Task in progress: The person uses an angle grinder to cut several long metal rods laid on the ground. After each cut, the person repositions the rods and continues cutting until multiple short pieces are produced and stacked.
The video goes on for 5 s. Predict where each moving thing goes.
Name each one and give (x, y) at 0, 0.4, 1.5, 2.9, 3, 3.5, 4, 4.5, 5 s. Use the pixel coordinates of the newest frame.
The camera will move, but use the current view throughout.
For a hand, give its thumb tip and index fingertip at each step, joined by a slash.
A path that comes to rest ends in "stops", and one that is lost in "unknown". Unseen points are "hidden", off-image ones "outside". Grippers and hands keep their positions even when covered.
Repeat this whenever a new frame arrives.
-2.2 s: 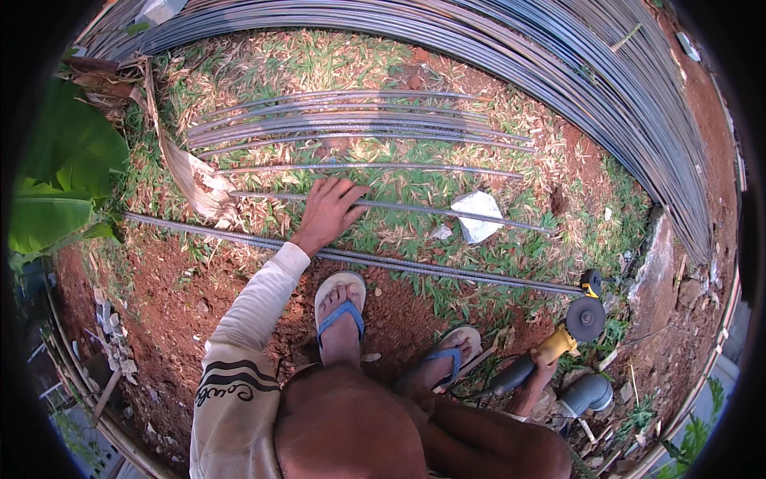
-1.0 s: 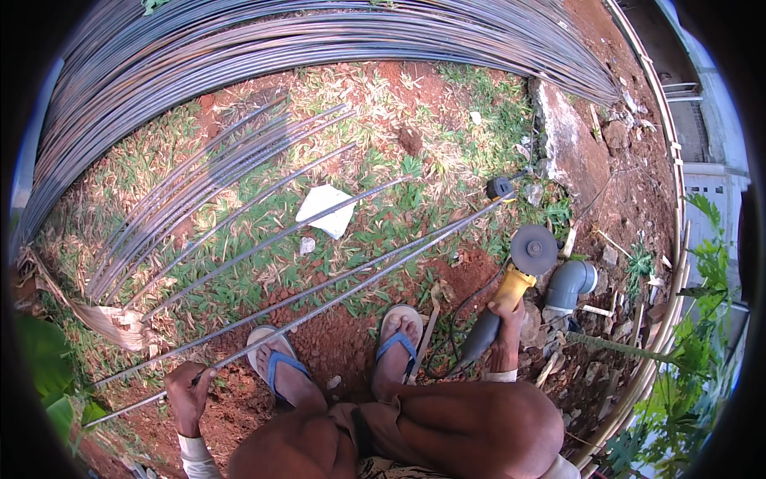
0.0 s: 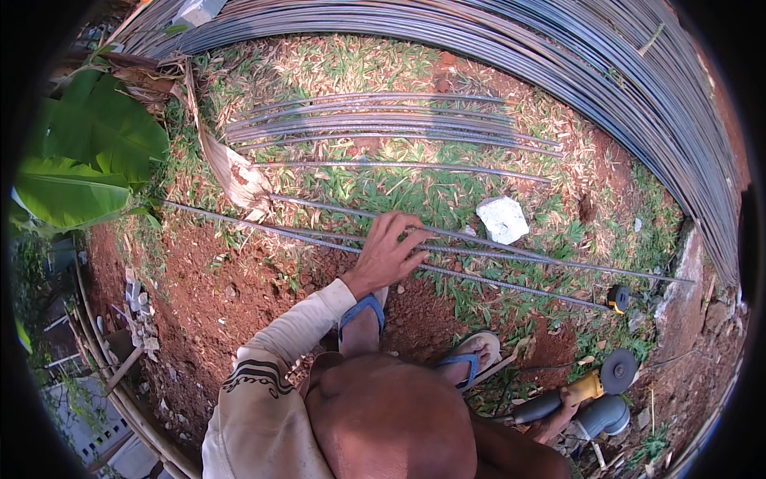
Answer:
yellow angle grinder: (583, 389) (585, 369) (580, 371) (582, 360) (582, 361) (580, 363) (565, 338) (546, 315) (548, 300)
long steel rebar rod: (449, 249) (437, 247) (495, 216) (483, 205) (483, 205) (484, 219) (459, 232) (448, 227) (445, 228)
short steel rebar rod: (425, 228) (419, 225) (460, 198) (437, 191) (437, 192) (434, 204) (393, 215) (384, 206) (379, 210)
left hand: (424, 254)/(428, 233) (368, 223)/(365, 213) (418, 196)/(413, 190) (422, 195)/(418, 188) (421, 194)/(417, 188) (402, 199)/(394, 196) (318, 205)/(313, 202) (300, 196)/(296, 193) (300, 202)/(297, 197)
right hand: (566, 390)/(571, 386) (571, 369)/(571, 368) (562, 376)/(568, 370) (567, 363)/(570, 363) (567, 361)/(570, 359) (558, 368)/(568, 359) (538, 349)/(558, 331) (523, 330)/(545, 307) (528, 313)/(553, 295)

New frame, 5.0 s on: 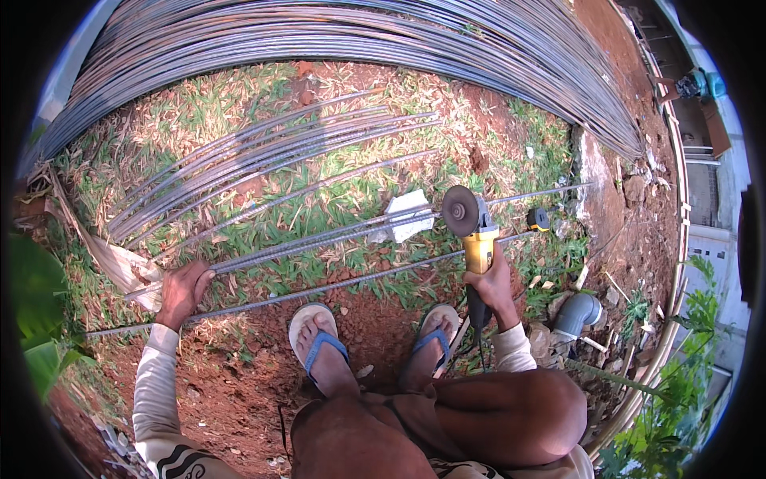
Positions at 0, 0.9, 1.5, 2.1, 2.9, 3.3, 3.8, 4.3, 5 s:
yellow angle grinder: (479, 253) (475, 249) (483, 267) (490, 274) (489, 281) (498, 283) (497, 281) (499, 269) (496, 269)
long steel rebar rod: (353, 234) (352, 235) (353, 232) (353, 232) (371, 223) (387, 230) (388, 241) (392, 241) (386, 247)
short steel rebar rod: (285, 245) (284, 246) (282, 244) (277, 224) stops
left hand: (209, 274)/(204, 271) (208, 272)/(203, 268) (206, 269)/(201, 266) (211, 249)/(209, 242) (404, 234)/(389, 202) (424, 232)/(412, 213) (418, 236)/(406, 230) (421, 237)/(407, 237) (430, 242)/(409, 244)
right hand: (467, 273)/(481, 247) (462, 271)/(478, 243) (468, 287)/(479, 260) (474, 294)/(484, 268) (474, 299)/(485, 271) (484, 301)/(495, 274) (482, 298)/(492, 274) (487, 286)/(498, 261) (483, 285)/(494, 261)

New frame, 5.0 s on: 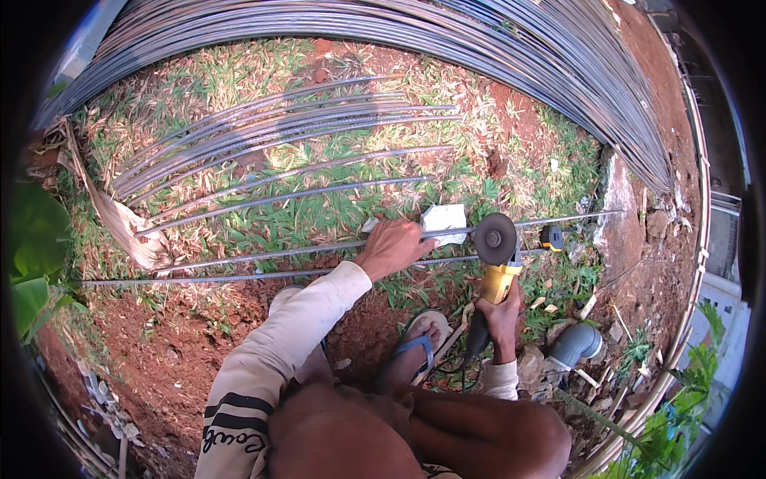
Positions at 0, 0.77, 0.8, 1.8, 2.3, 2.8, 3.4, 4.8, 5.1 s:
left hand: (431, 243)/(409, 241) (423, 240)/(407, 237) (422, 240)/(407, 237) (417, 235)/(398, 235) stops
right hand: (480, 297)/(496, 274) (484, 297)/(502, 275) (484, 296)/(502, 275) (481, 286)/(500, 262) (480, 286)/(503, 258) (482, 287)/(502, 261) (480, 285)/(504, 255) (481, 292)/(500, 266) (482, 284)/(502, 260)

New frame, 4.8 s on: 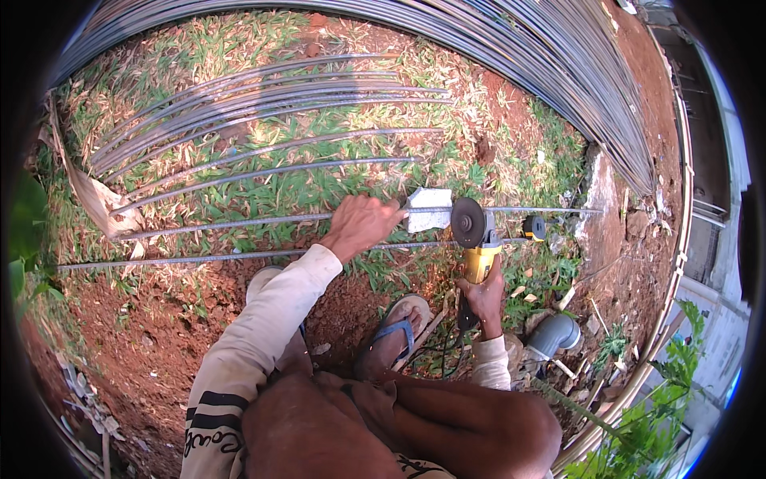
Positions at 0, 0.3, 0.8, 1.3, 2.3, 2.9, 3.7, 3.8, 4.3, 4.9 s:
yellow angle grinder: (478, 263) (478, 255) (479, 259) (481, 251) (482, 257) (484, 246) (483, 258) stops
right hand: (463, 278)/(483, 253) (465, 269)/(485, 247) (464, 274)/(483, 251) (466, 266)/(487, 240) (466, 270)/(485, 245) (467, 260)/(489, 236) (466, 273)/(486, 251) (466, 273)/(487, 250) (466, 268)/(487, 242) (466, 267)/(485, 243)

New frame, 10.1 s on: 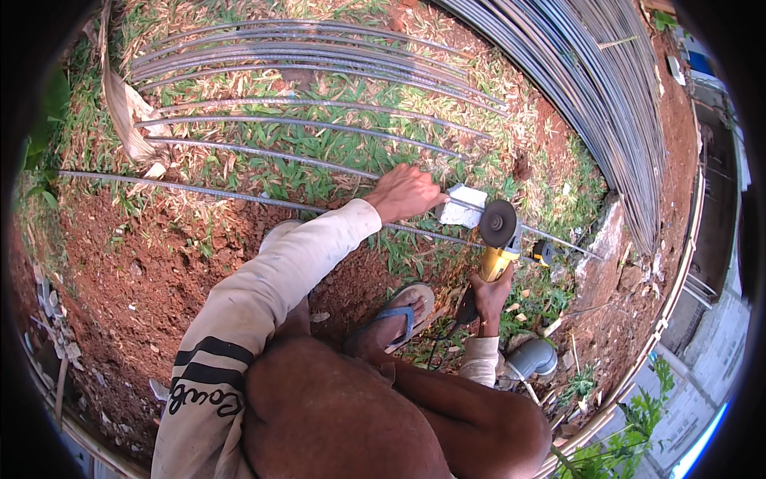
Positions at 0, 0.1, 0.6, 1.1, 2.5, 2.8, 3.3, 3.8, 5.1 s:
yellow angle grinder: (494, 263) (494, 264) (492, 263) (493, 257) (505, 268) (508, 283) (506, 286) (505, 287) (510, 291)
long steel rebar rod: (394, 183) (393, 183) (394, 183) (393, 184) (393, 184) (404, 185) (420, 152) (395, 153) (396, 156)
short steel rebar rod: (303, 122) (303, 122) (303, 122) (303, 122) (303, 122) (303, 122) (303, 122) (303, 122) (314, 98)
left hand: (447, 201)/(420, 199) (448, 200)/(420, 199) (448, 201)/(420, 198) (447, 205)/(423, 194) (444, 203)/(428, 192) (424, 201)/(429, 186) (430, 167)/(436, 157) (426, 169)/(431, 163) (376, 102)/(383, 85)
right hand: (474, 272)/(500, 255) (473, 272)/(499, 256) (474, 273)/(503, 252) (476, 267)/(502, 247) (484, 273)/(507, 260) (487, 287)/(507, 274) (486, 291)/(504, 280) (488, 292)/(504, 280) (491, 297)/(507, 286)

